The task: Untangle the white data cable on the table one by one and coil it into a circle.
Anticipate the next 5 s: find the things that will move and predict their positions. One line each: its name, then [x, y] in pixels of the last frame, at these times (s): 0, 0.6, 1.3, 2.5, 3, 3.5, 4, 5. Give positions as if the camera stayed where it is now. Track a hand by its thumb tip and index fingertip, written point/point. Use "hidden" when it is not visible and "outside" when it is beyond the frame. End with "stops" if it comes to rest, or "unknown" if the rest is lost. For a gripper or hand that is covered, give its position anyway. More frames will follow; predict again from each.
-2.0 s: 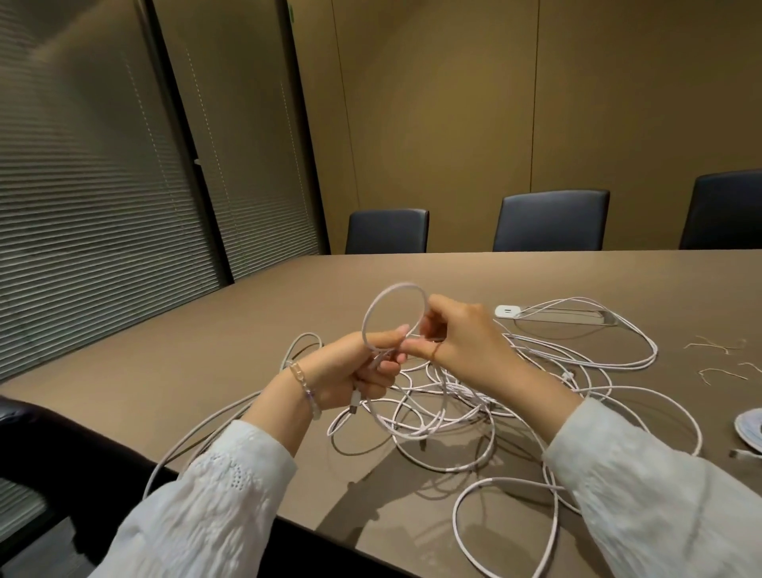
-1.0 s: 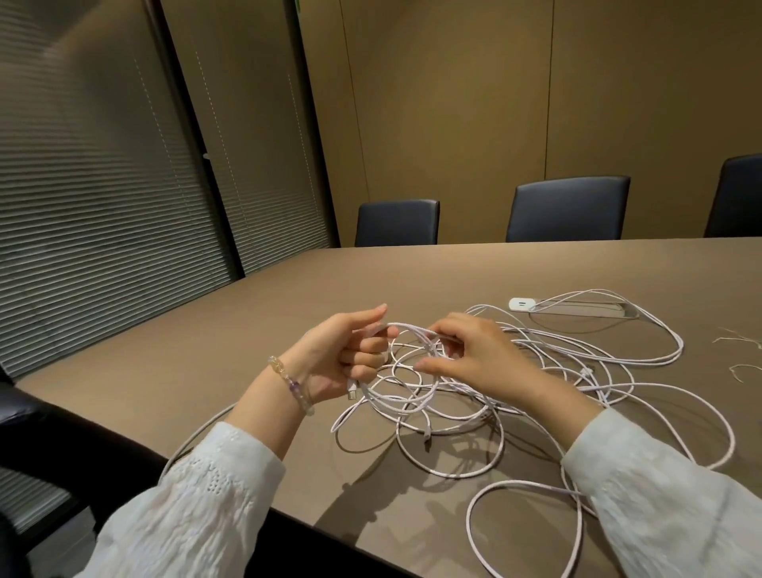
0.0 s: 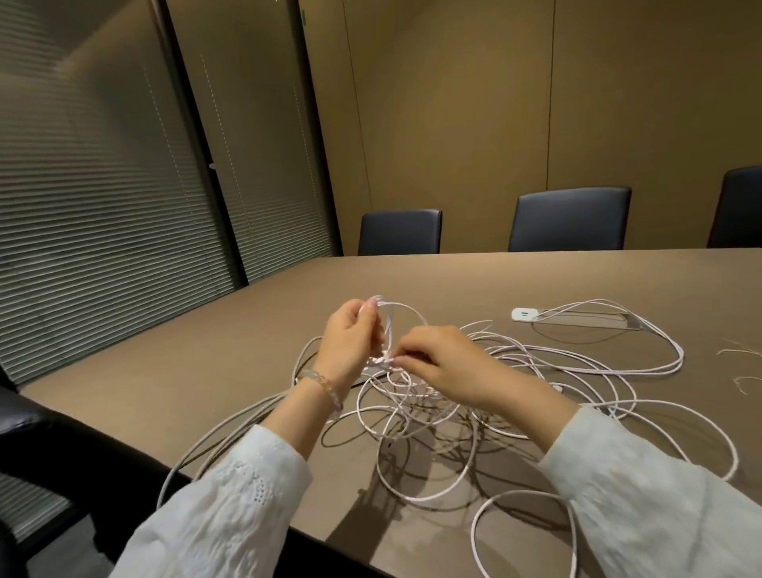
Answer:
white data cable: [386, 334] [412, 346] [394, 353] [354, 341] [349, 361] [348, 379] [366, 388] [381, 360]
tangle of white cables: [476, 411] [471, 398] [462, 393] [514, 384] [521, 385] [519, 389] [527, 391] [519, 385]
left hand: [374, 300]/[378, 323] [405, 307]/[408, 328] [388, 312]/[376, 336] [333, 297]/[327, 322] [337, 319]/[328, 343] [348, 334]/[331, 359] [367, 342]/[351, 367] [357, 317]/[351, 351]
right hand: [391, 358]/[389, 363] [468, 418]/[463, 389] [431, 420]/[426, 384] [500, 394]/[504, 391] [528, 389]/[517, 381] [513, 404]/[514, 403] [484, 383]/[471, 373] [415, 391]/[415, 394]

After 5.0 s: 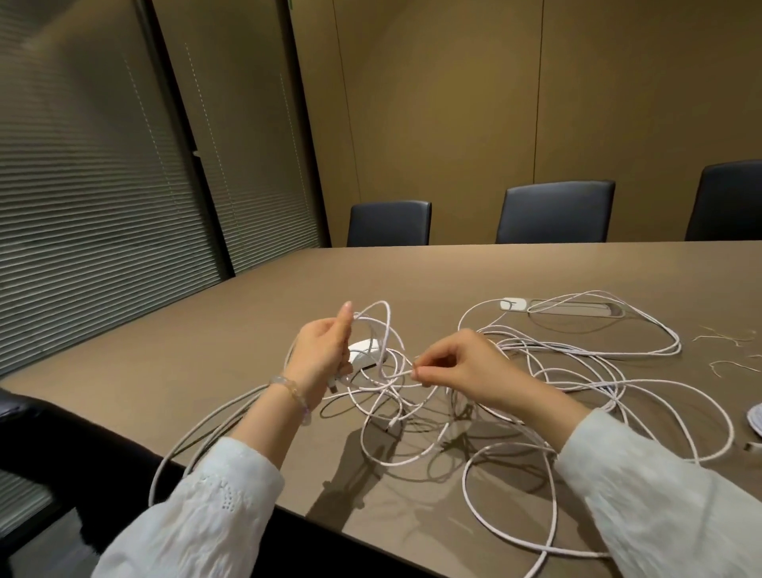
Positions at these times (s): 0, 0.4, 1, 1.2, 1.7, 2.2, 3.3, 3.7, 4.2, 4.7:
white data cable: [376, 346] [402, 376] [393, 302] [389, 246] [393, 136] [363, 148] [338, 149] [313, 148] [356, 154] [354, 151]
left hand: [352, 303]/[346, 337] [404, 332]/[405, 361] [403, 265]/[396, 277] [395, 199]/[387, 208] [395, 55]/[392, 67] [351, 108]/[356, 125] [327, 114]/[304, 117] [301, 120]/[288, 122] [366, 156]/[359, 166] [348, 104]/[333, 106]
right hand: [410, 375]/[410, 378] [396, 359]/[398, 358] [421, 346]/[421, 340] [428, 286]/[429, 287] [420, 244]/[413, 245] [435, 142]/[421, 148] [395, 203]/[383, 213] [405, 240]/[409, 242] [344, 151]/[341, 158] [400, 178]/[397, 184]

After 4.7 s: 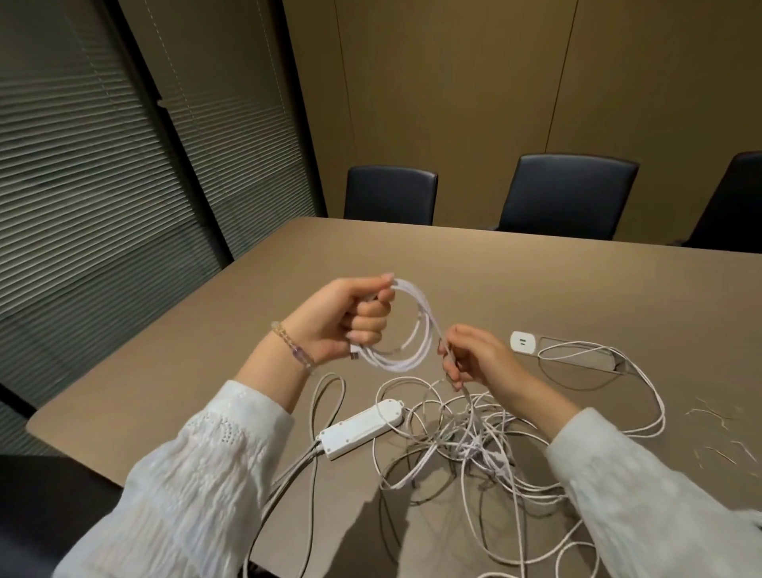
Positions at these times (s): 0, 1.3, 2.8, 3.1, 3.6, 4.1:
white data cable: [399, 327] [409, 377] [368, 252] [356, 224] [313, 215] [365, 229]
tangle of white cables: [476, 443] [476, 443] [483, 436] [486, 433] [486, 427] [491, 437]
left hand: [395, 281]/[381, 299] [418, 327]/[407, 345] [343, 200]/[345, 226] [318, 175]/[327, 201] [269, 175]/[282, 196] [332, 183]/[338, 206]
right hand: [444, 336]/[442, 353] [432, 325]/[436, 328] [453, 368]/[452, 360] [458, 379]/[460, 374] [473, 358]/[485, 348] [484, 373]/[468, 369]

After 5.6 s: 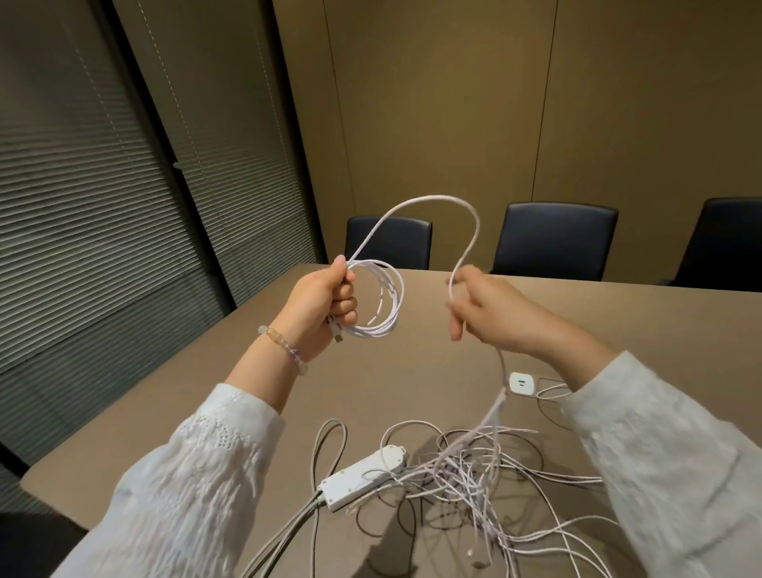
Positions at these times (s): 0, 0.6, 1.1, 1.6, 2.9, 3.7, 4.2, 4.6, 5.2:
white data cable: [374, 298] [407, 350] [398, 334] [355, 303] [417, 409] [446, 379] [432, 367] [422, 366] [343, 295]
tangle of white cables: [470, 483] [470, 483] [470, 483] [466, 470] [463, 479] [459, 483] [464, 508] stops
left hand: [344, 257]/[351, 281] [400, 299]/[405, 332] [393, 280]/[388, 306] [337, 255]/[338, 278] [436, 367]/[421, 392] [403, 386]/[403, 398] [446, 308]/[437, 348] [437, 313]/[406, 335] [324, 251]/[318, 280]
right hand: [451, 293]/[441, 297] [400, 308]/[396, 326] [438, 366]/[424, 359] [443, 375]/[434, 363] [426, 346]/[425, 337] [452, 349]/[459, 355] [438, 330]/[433, 326] [423, 335]/[425, 326] [417, 458]/[422, 448]

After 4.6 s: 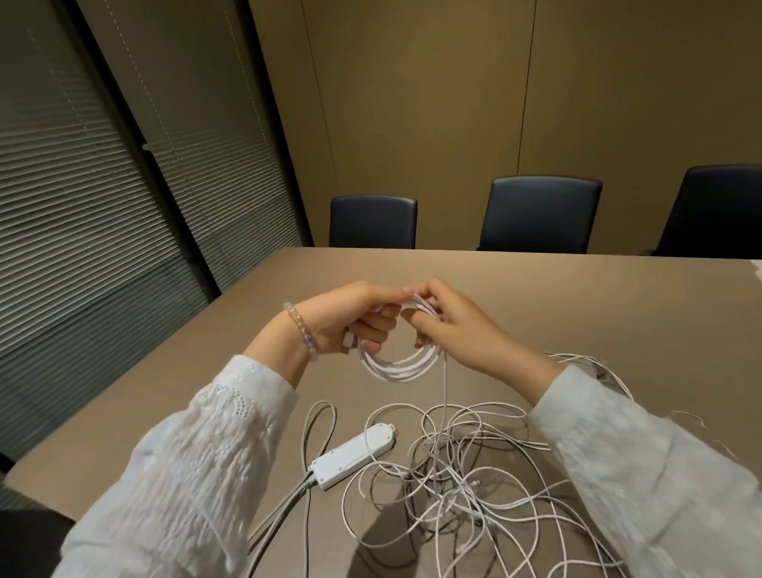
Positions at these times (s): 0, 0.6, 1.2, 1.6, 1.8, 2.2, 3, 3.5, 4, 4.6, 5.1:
white data cable: [402, 343] [320, 275] [367, 380] [370, 387] [367, 316] [336, 275] [376, 399] [376, 383] [341, 281] [339, 305] [331, 312]
tangle of white cables: [455, 483] [455, 483] [455, 483] [455, 483] [455, 483] [455, 483] [455, 483] [455, 483] [441, 462] stops
left hand: [416, 289]/[385, 312] [296, 229]/[291, 259] [374, 334]/[372, 367] [377, 331]/[357, 356] [355, 264]/[339, 289] [310, 226]/[302, 254] [381, 342]/[355, 372] [371, 331]/[365, 352] [313, 232]/[312, 256] [320, 264]/[322, 287] [320, 276]/[326, 300]
right hand: [403, 312]/[405, 303] [403, 435]/[407, 425] [374, 348]/[368, 351] [403, 340]/[405, 346] [413, 405]/[399, 389] [411, 438]/[412, 444] [388, 363]/[390, 358] [397, 361]/[398, 338] [405, 410]/[398, 410] [406, 343]/[396, 345] [371, 365]/[373, 373]

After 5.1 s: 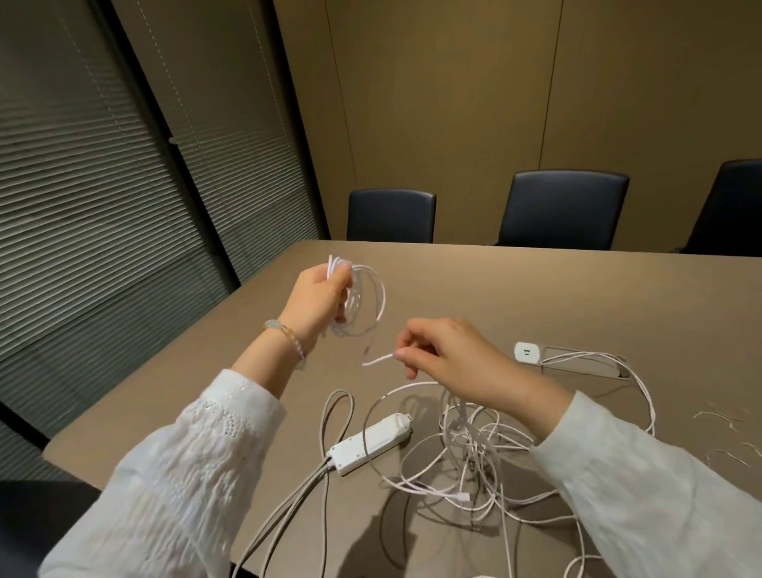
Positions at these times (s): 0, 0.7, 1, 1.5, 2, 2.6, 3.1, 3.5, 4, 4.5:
white data cable: [357, 298] [394, 323] [370, 278] [375, 255] [348, 274] [332, 249] [318, 241] [367, 300] [387, 331] [359, 264]
tangle of white cables: [470, 455] [473, 450] [466, 454] [457, 467] stops
left hand: [346, 263]/[352, 287] [406, 285]/[390, 300] [363, 234]/[349, 253] [367, 209]/[357, 232] [335, 232]/[329, 254] [298, 208]/[294, 228] [283, 202]/[287, 223] [374, 262]/[371, 291] [389, 269]/[374, 294] [339, 211]/[335, 238]
right hand: [396, 350]/[398, 358] [425, 348]/[431, 336] [479, 378]/[452, 372] [421, 372]/[402, 360] [423, 321]/[412, 329] [442, 323]/[439, 334] [426, 360]/[424, 366] [397, 287]/[390, 294] [416, 299]/[422, 300] [436, 340]/[434, 353]

